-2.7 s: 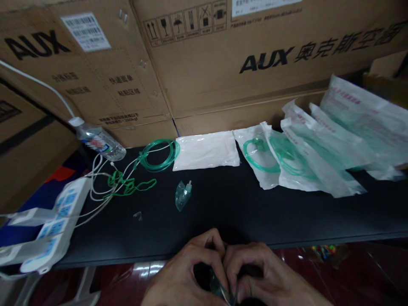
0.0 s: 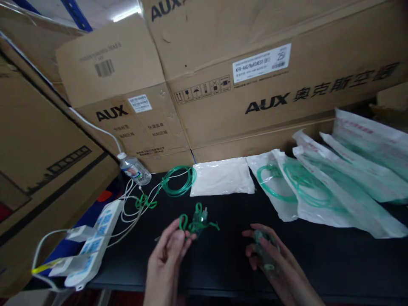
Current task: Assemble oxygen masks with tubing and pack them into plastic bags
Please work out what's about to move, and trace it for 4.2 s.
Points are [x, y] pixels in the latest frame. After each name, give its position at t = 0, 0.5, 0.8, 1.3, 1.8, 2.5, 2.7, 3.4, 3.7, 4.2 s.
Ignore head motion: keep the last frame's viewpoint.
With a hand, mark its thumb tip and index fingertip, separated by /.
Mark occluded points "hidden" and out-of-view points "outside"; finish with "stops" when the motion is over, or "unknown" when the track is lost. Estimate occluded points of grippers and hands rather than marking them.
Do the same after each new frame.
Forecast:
clear green oxygen mask: [265, 252] [266, 252] [267, 252] [266, 247] [268, 246] [259, 249] [252, 248] [244, 240] [245, 239] [244, 231]
green elastic strap: [196, 223] [217, 249] [222, 242] [214, 258] [210, 260] [217, 258] [217, 259] [216, 259] [221, 264] [226, 257]
left hand: [180, 231]/[178, 221] [208, 252]/[206, 245] [221, 227]/[224, 223] [220, 227]/[240, 226] [231, 233]/[236, 230] [235, 226]/[238, 226] [235, 229]/[237, 227] [235, 220]/[233, 225] [232, 216]/[227, 214] [228, 206]/[230, 206]
right hand: [262, 234]/[253, 226] [265, 232]/[255, 225] [268, 232]/[257, 225] [262, 237]/[257, 223] [266, 236]/[262, 227] [258, 235]/[257, 236] [254, 236]/[243, 223] [246, 229]/[236, 223] [248, 229]/[238, 223] [248, 226]/[235, 226]

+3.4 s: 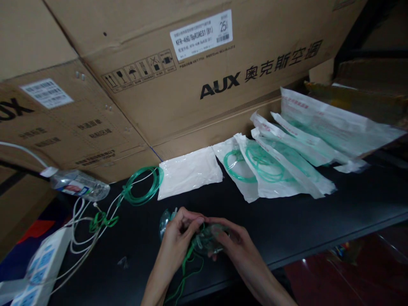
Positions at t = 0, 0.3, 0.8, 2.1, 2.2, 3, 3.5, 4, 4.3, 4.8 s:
clear green oxygen mask: [210, 239] [211, 238] [211, 228] [209, 231] [209, 231] [209, 233] [213, 231] [206, 225] [206, 228] [209, 225]
green elastic strap: [189, 263] [196, 266] [199, 258] [215, 280] [215, 281] [218, 285] [216, 283] [212, 283] [212, 284] [219, 290]
left hand: [201, 218]/[201, 224] [199, 215]/[195, 213] [192, 206]/[196, 205] [208, 232]/[214, 234] [207, 231]/[214, 233] [206, 233]/[214, 235] [211, 232]/[215, 220] [212, 233]/[214, 234] [213, 240]/[214, 237] [206, 242]/[212, 232]
right hand: [211, 227]/[203, 221] [212, 228]/[205, 221] [212, 223]/[203, 225] [220, 237]/[207, 217] [220, 237]/[207, 216] [220, 241]/[210, 219] [219, 236]/[209, 216] [218, 236]/[212, 235] [217, 237]/[213, 243] [227, 234]/[220, 237]

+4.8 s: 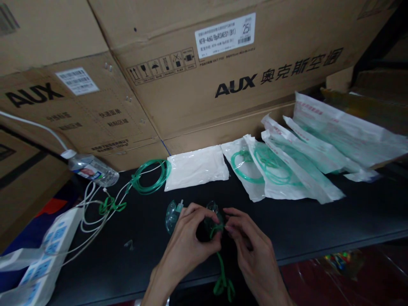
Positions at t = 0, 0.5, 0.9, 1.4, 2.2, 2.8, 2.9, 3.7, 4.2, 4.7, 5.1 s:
clear green oxygen mask: [215, 217] [215, 218] [222, 215] [222, 207] [232, 208] [232, 208] [232, 208] [232, 208] [237, 207] [223, 228] [220, 253]
green elastic strap: [222, 276] [217, 277] [221, 276] [226, 271] [214, 248] [213, 273] [212, 273] [220, 252] [240, 249] [242, 241] [242, 249]
left hand: [210, 233]/[217, 224] [211, 226]/[214, 220] [218, 214]/[222, 202] [208, 284]/[215, 276] [199, 243]/[205, 240] [192, 249]/[202, 240] [194, 252]/[206, 244] [212, 228]/[223, 221] [224, 214]/[232, 211] [210, 232]/[219, 235] [207, 240]/[215, 250]
right hand: [232, 227]/[225, 229] [236, 224]/[233, 220] [220, 224]/[224, 206] [221, 215]/[227, 201] [225, 240]/[220, 217] [214, 257]/[210, 262] [214, 253]/[209, 258] [235, 236]/[227, 231] [234, 254]/[229, 258] [234, 236]/[226, 236] [228, 248]/[220, 251]

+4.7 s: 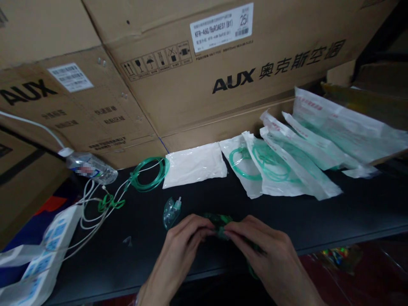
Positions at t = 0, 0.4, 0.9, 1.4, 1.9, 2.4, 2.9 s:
clear green oxygen mask: [219, 225] [214, 250] [217, 263] [219, 277] [216, 291] [219, 294] [211, 273]
green elastic strap: [237, 238] [237, 245] [220, 236] [232, 247] [239, 297] [240, 298] [219, 247]
left hand: [206, 229]/[215, 232] [203, 237]/[211, 246] [208, 241]/[215, 255] [211, 248]/[214, 260] [211, 254]/[216, 269] [215, 260]/[216, 279] [211, 257]/[215, 255]
right hand: [229, 232]/[221, 233] [224, 245]/[215, 248] [224, 247]/[216, 254] [233, 253]/[215, 260] [228, 262]/[216, 267] [232, 266]/[219, 271] [224, 275]/[210, 271]

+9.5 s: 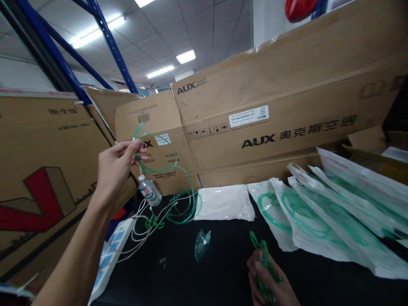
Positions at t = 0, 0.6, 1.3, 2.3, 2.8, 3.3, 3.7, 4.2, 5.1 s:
clear green oxygen mask: [266, 279] [197, 199] [286, 266] outside [285, 281] [346, 277] [286, 284] [291, 292] [287, 294]
green elastic strap: [261, 253] [196, 192] [282, 247] [301, 285] [254, 263] [312, 268] [266, 263] stops
coiled green oxygen tubing: [175, 189] [171, 192] [235, 237] [248, 252] [238, 245] stops
left hand: [143, 141]/[145, 146] [134, 151]/[137, 154] [226, 256]/[230, 250] [269, 295]/[274, 288] [246, 269]/[248, 264] [246, 270]/[247, 265] [254, 274]/[257, 268] [255, 283]/[259, 275] [257, 288]/[261, 282]
right hand: [256, 259]/[253, 263] [185, 194]/[185, 191] [267, 243]/[273, 249] [315, 279]/[295, 267] [288, 295]/[283, 273] [323, 288]/[321, 264] [280, 288]/[272, 270] [283, 298]/[275, 276] [283, 302]/[269, 278]

